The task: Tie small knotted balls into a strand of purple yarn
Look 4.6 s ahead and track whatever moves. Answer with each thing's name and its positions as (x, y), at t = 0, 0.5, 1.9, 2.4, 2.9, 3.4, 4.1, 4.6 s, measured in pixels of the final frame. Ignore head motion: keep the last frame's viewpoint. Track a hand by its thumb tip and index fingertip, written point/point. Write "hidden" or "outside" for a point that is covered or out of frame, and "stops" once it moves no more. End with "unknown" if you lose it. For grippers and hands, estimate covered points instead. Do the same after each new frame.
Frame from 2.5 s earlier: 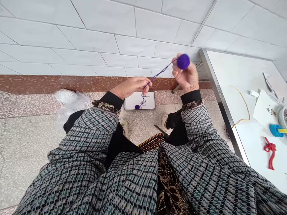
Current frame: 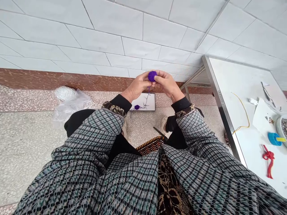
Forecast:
large purple yarn ball: (152, 76) (158, 85) (172, 67) (163, 74) (163, 71) (163, 75) (162, 93) (213, 58)
left hand: (153, 83)/(156, 75) (154, 92)/(153, 96) (151, 89)/(149, 93) (154, 100)/(150, 103) (153, 92)/(151, 95) (153, 94)/(152, 98) (155, 89)/(152, 92) (126, 78)/(123, 80)
right hand: (150, 75)/(153, 74) (158, 86)/(156, 83) (172, 65)/(167, 66) (159, 76)/(160, 73) (160, 69)/(163, 70) (160, 77)/(163, 75) (159, 94)/(160, 91) (214, 67)/(213, 58)

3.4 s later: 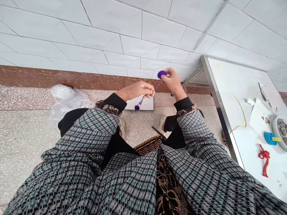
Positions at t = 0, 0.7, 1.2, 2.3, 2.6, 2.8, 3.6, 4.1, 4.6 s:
large purple yarn ball: (162, 75) (161, 93) (212, 59) (174, 66) (172, 66) (157, 86) (175, 70) (215, 58) (160, 73)
left hand: (151, 93)/(150, 97) (153, 88)/(150, 91) (124, 77)/(121, 78) (152, 76)/(150, 80) (155, 91)/(153, 94) (154, 90)/(152, 93) (149, 84)/(148, 86) (124, 77)/(125, 79) (149, 82)/(153, 75)
right hand: (159, 77)/(161, 74) (157, 93)/(158, 90) (212, 67)/(211, 58) (176, 59)/(171, 64) (169, 63)/(169, 65) (156, 87)/(156, 83) (175, 74)/(167, 68) (215, 65)/(215, 58) (158, 71)/(155, 69)

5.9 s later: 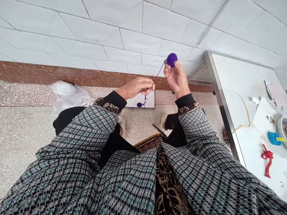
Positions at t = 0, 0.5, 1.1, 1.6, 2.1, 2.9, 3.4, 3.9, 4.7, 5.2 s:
large purple yarn ball: (172, 60) (178, 59) (159, 70) (165, 73) (178, 57) (221, 53) (275, 66) (189, 57) (157, 82) (155, 91)
left hand: (154, 86)/(152, 90) (153, 83)/(153, 85) (153, 76)/(155, 68) (157, 88)/(156, 92) (157, 88)/(150, 91) (130, 70)/(129, 75) (101, 59)/(97, 61) (138, 68)/(141, 68) (149, 80)/(148, 84) (151, 85)/(148, 88)
right hand: (174, 54)/(168, 62) (182, 54)/(177, 61) (158, 67)/(159, 67) (161, 74)/(165, 72) (173, 61)/(172, 61) (214, 61)/(212, 60) (244, 62)/(230, 62) (192, 53)/(185, 52) (156, 82)/(156, 78) (154, 93)/(155, 84)

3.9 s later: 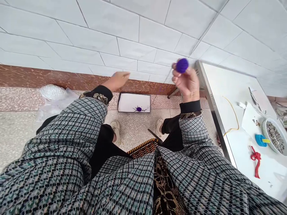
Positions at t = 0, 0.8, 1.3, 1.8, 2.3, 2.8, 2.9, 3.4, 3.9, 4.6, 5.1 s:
large purple yarn ball: (182, 66) (152, 88) (150, 96) (151, 96) (174, 66) (174, 66) (163, 71) (163, 73) (174, 66) (201, 63) (209, 65)
left hand: (134, 74)/(137, 74) (145, 85)/(144, 90) (146, 90)/(143, 94) (149, 88)/(143, 91) (150, 84)/(150, 87) (146, 90)/(147, 91) (146, 88)/(148, 82) (151, 93)/(151, 97) (150, 92)/(143, 95) (140, 86)/(139, 87) unknown
right hand: (184, 62)/(179, 61) (151, 88)/(152, 84) (149, 98)/(151, 89) (150, 93)/(150, 85) (159, 70)/(161, 67) (173, 63)/(170, 67) (161, 68)/(161, 70) (158, 73)/(161, 74) (171, 70)/(166, 67) (202, 73)/(199, 67) (203, 73)/(203, 69)

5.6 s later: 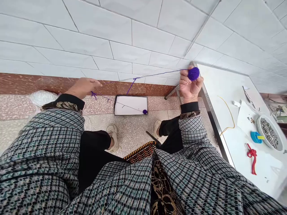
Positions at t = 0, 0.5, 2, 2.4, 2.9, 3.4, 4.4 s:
large purple yarn ball: (194, 73) (172, 75) (191, 66) (184, 67) (155, 92) (153, 99) (159, 98)
left hand: (111, 88)/(102, 90) (136, 98)/(144, 91) (136, 66)/(132, 73) (133, 68)/(131, 72) (134, 74)/(134, 78) (147, 89)/(145, 92) (131, 88)/(122, 90)
right hand: (198, 77)/(188, 73) (175, 78)/(163, 74) (197, 59)/(189, 57) (185, 63)/(179, 65) (153, 93)/(152, 91) (141, 95)/(143, 97) (147, 94)/(154, 99)

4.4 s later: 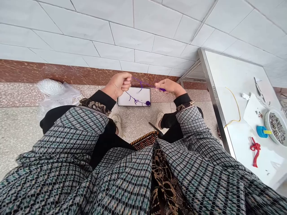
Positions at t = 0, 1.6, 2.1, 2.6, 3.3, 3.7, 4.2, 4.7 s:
large purple yarn ball: (162, 89) (222, 66) (230, 65) (172, 68) (153, 72) (141, 64) (147, 70) (160, 68)
right hand: (150, 85)/(157, 90) (235, 53)/(225, 61) (240, 54)/(231, 61) (170, 43)/(167, 60) (154, 56)/(147, 62) (153, 74)/(152, 73) (142, 70)/(148, 67) (156, 67)/(158, 66)

